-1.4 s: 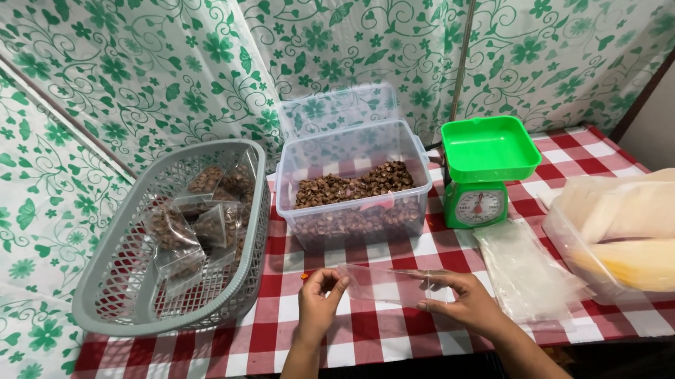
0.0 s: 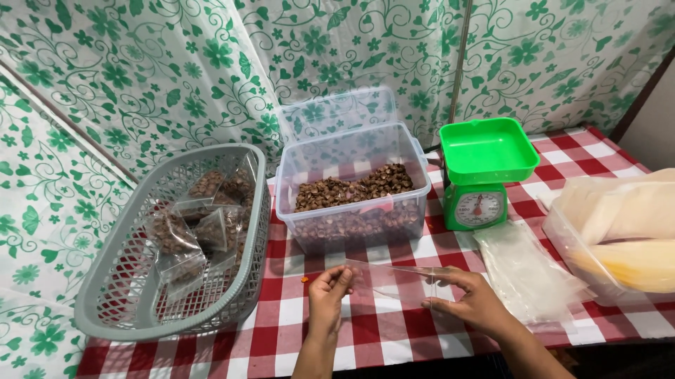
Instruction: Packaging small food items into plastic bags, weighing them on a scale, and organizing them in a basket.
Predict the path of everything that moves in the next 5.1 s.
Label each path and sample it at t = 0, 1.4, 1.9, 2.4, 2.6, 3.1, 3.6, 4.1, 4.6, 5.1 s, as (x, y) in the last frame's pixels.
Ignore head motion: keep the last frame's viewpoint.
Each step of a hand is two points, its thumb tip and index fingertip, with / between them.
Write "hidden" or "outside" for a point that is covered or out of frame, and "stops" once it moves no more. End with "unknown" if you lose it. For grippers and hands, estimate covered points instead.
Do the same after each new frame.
clear empty plastic bag: (390, 283) (386, 287) (384, 290) (388, 288) (393, 292) (395, 299) (395, 298) (397, 292) (354, 257) (290, 171)
left hand: (348, 272)/(348, 268) (336, 279)/(341, 278) (333, 285)/(333, 292) (334, 284)/(341, 289) (339, 292)/(341, 281) (354, 304)/(349, 298) (346, 299)/(346, 296) (335, 294)/(332, 281) (406, 272)/(388, 238) (316, 160)/(274, 146)
right hand: (424, 305)/(418, 272) (419, 310)/(413, 274) (417, 312)/(409, 276) (426, 309)/(418, 276) (432, 309)/(421, 279) (435, 313)/(424, 291) (435, 316)/(423, 286) (435, 309)/(424, 277) (389, 285)/(385, 257) (357, 173)/(349, 150)

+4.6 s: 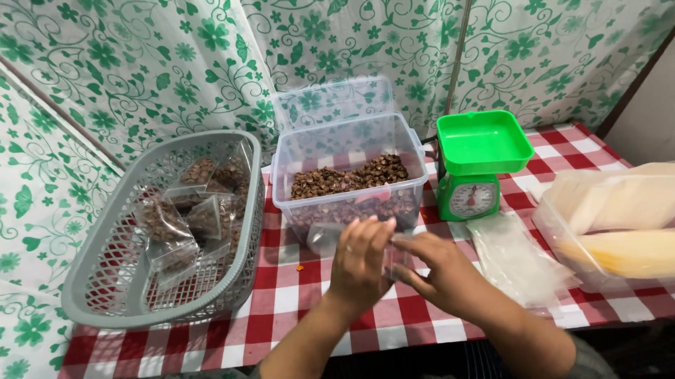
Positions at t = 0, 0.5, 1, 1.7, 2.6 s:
clear empty plastic bag: (356, 244) (291, 158) (317, 160) (316, 158) (310, 158)
small pink scoop: (376, 194) (376, 194) (366, 193) (350, 189) (356, 180)
left hand: (409, 259)/(391, 226) (318, 147)/(275, 132) (341, 167)/(308, 149) (340, 164)/(305, 145) (336, 157)/(300, 147)
right hand: (391, 272)/(388, 245) (362, 159)/(353, 137) (377, 190)/(373, 190) (359, 185)/(359, 182) (369, 171)/(374, 173)

